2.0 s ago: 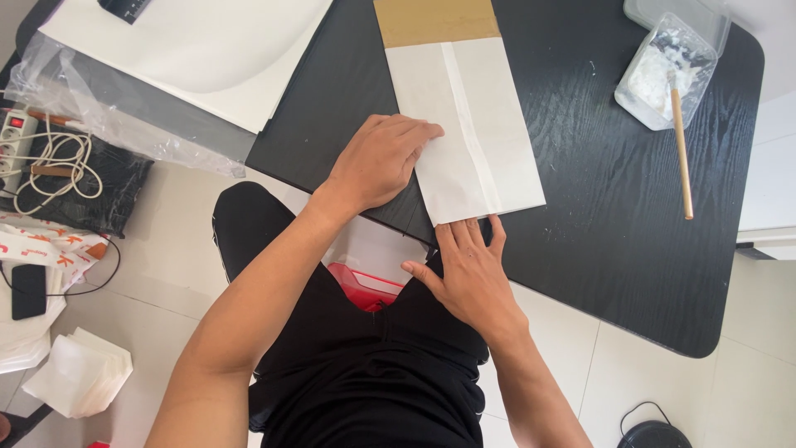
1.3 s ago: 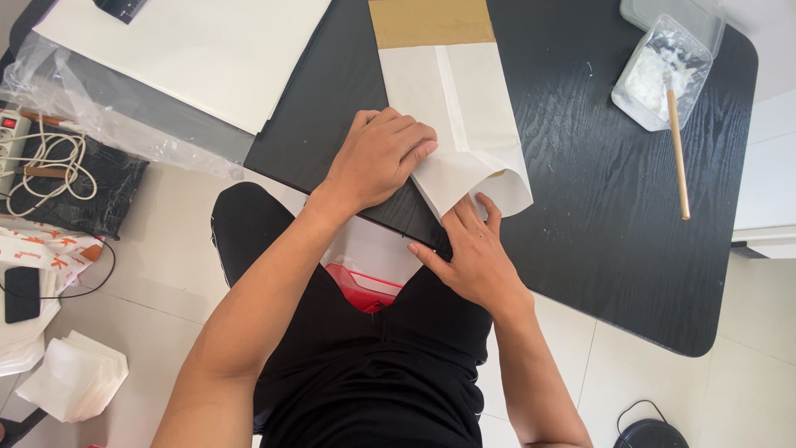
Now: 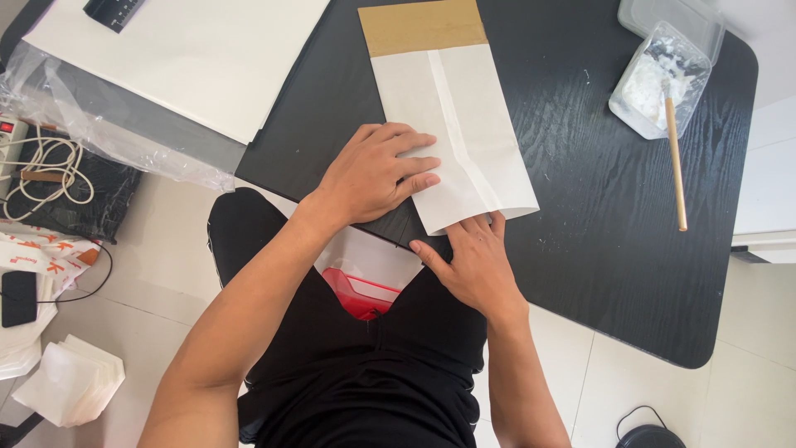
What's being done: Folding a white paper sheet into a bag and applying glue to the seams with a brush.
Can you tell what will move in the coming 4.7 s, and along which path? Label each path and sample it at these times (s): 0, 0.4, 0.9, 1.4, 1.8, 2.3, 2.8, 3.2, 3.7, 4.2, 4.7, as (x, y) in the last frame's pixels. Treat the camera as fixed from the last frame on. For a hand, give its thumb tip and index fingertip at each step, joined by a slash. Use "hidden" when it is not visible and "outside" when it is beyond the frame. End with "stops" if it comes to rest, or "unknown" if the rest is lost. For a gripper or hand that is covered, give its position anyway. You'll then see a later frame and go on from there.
left hand: (439, 177)/(436, 167) (429, 168)/(412, 172) (425, 163)/(405, 171) (428, 150)/(392, 179) (460, 155)/(461, 154) (513, 159)/(510, 150) (465, 175)/(459, 167) (425, 183)/(411, 173) (415, 167)/(392, 183) (409, 164)/(392, 178) (408, 166)/(397, 171)
right hand: (415, 245)/(439, 211) (417, 242)/(439, 210) (416, 240)/(440, 208) (417, 238)/(440, 209) (418, 238)/(440, 210) (421, 239)/(448, 226) (419, 243)/(442, 216) (416, 242)/(440, 211) stops

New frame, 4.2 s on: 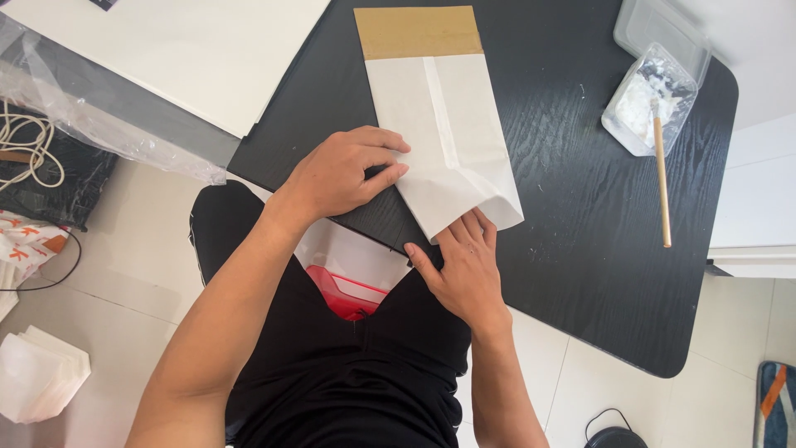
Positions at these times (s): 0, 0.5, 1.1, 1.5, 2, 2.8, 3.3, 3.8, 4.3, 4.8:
left hand: (405, 165)/(386, 177) (402, 166)/(391, 171) (400, 163)/(397, 166) (400, 163)/(399, 167) (469, 193)/(444, 148) (418, 150)/(411, 158) (406, 144)/(403, 154) (404, 157)/(405, 156) (403, 151)/(410, 149) (401, 147)/(406, 146)
right hand: (406, 241)/(427, 217) (404, 241)/(428, 211) (412, 227)/(440, 184) (412, 221)/(435, 180) (402, 226)/(423, 194) (404, 226)/(425, 198) (405, 225)/(425, 197) (406, 223)/(427, 196) (407, 224)/(434, 183) (412, 227)/(443, 176)

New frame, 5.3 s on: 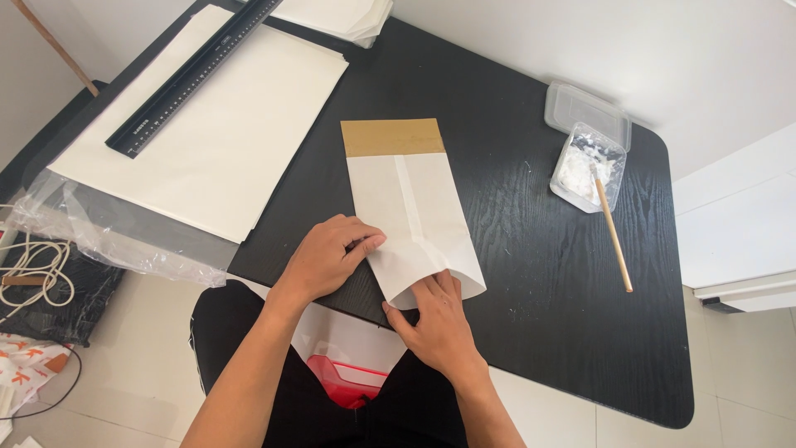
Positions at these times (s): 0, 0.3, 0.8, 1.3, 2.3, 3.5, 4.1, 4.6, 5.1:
left hand: (378, 238)/(379, 239) (374, 234)/(378, 229) (373, 241)/(373, 235) (368, 230)/(371, 231) (361, 226)/(362, 229) (419, 190)/(420, 188) (398, 183)/(400, 179) (368, 221)/(367, 216) (361, 219)/(361, 217)
right hand: (390, 308)/(401, 281) (391, 307)/(405, 279) (392, 305)/(411, 268) (389, 300)/(414, 248) (455, 229)/(450, 221) stops

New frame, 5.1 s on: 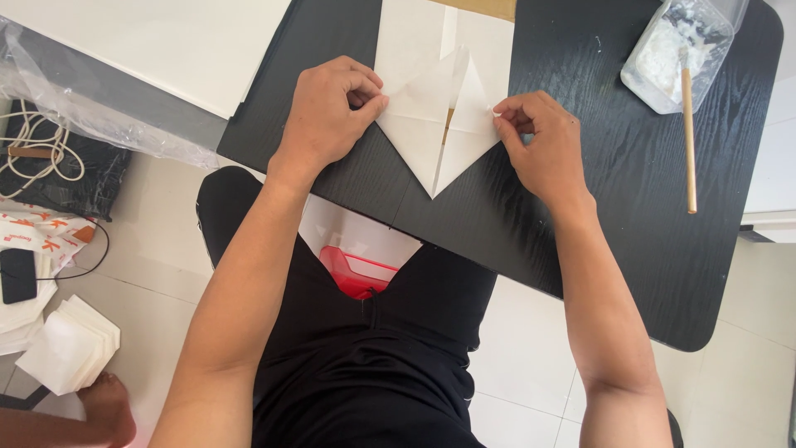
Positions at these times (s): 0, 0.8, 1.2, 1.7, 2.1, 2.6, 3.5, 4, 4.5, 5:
right hand: (500, 121)/(498, 114) (476, 204)/(454, 189) (462, 206)/(445, 202) (403, 175)/(399, 146) (370, 176)/(386, 123) (380, 198)/(400, 148) (365, 229)/(401, 167) (385, 246)/(420, 194) (395, 254)/(427, 207) (406, 256)/(422, 213)

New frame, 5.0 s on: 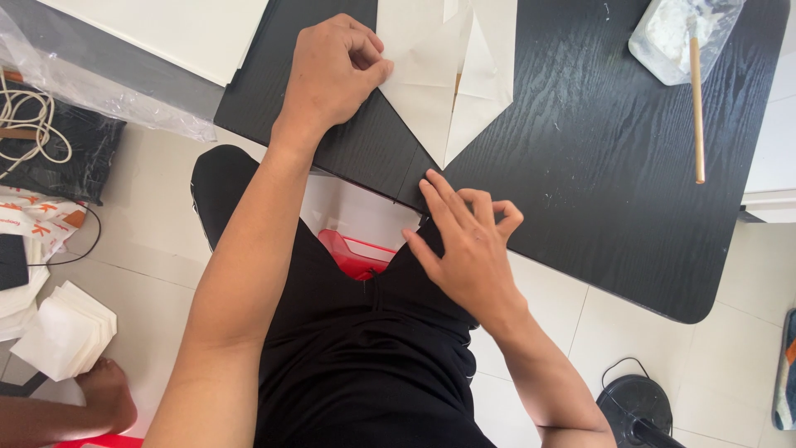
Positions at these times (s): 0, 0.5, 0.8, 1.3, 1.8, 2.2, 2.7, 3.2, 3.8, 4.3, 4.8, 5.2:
white paper bag with brown band: (446, 40) (449, 31) (447, 23) (449, 22) (453, 22) stops
left hand: (382, 66)/(375, 71) (383, 62)/(377, 61) (381, 59)/(375, 62) (389, 48)/(385, 43) (509, 110)/(482, 47) (514, 121)/(487, 25) (500, 108)/(471, 14) (498, 109)/(477, 27) (497, 114)/(474, 29) (500, 110)/(474, 19) (498, 94)/outside (384, 33)/(388, 30)
right hand: (409, 228)/(425, 183) (534, 78)/(534, 59) (505, 69)/(506, 71) (498, 84)/(498, 77) (522, 67)/(502, 74) (513, 78)/(500, 74) (507, 88)/(500, 80) (508, 92)/(498, 85) (508, 95)/(500, 91) (505, 106)/(499, 94) (503, 93)/(496, 87) (496, 81)/(495, 77)

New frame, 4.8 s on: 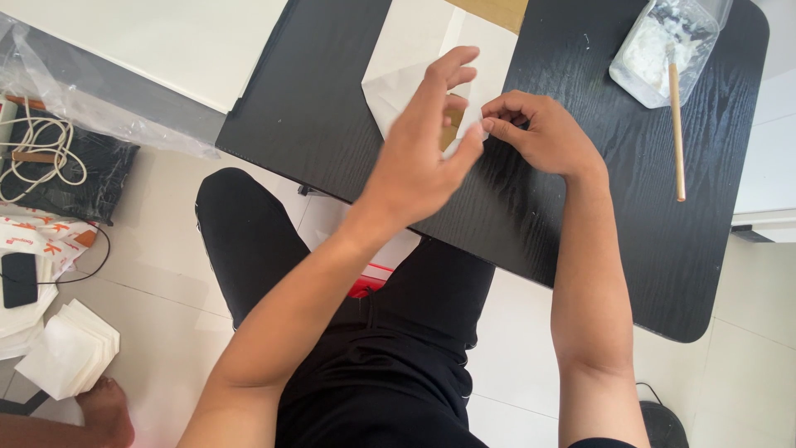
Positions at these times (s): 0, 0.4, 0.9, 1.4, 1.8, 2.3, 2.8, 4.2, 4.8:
left hand: (477, 134)/(471, 52) (373, 75)/(377, 72) (373, 82)/(377, 79) (371, 92)/(375, 86) (369, 95)/(373, 88) (369, 94)/(373, 89) (369, 96)/(373, 88) (370, 98)/(369, 99) (372, 99)/(370, 107)
right hand: (489, 127)/(482, 121) (482, 116)/(481, 112) (477, 105)/(478, 105) (482, 109)/(483, 103) (483, 110)/(486, 103) (460, 74)/(469, 16) (456, 53)/(454, 19) (399, 83)/(398, 80) (433, 61)/(434, 46)

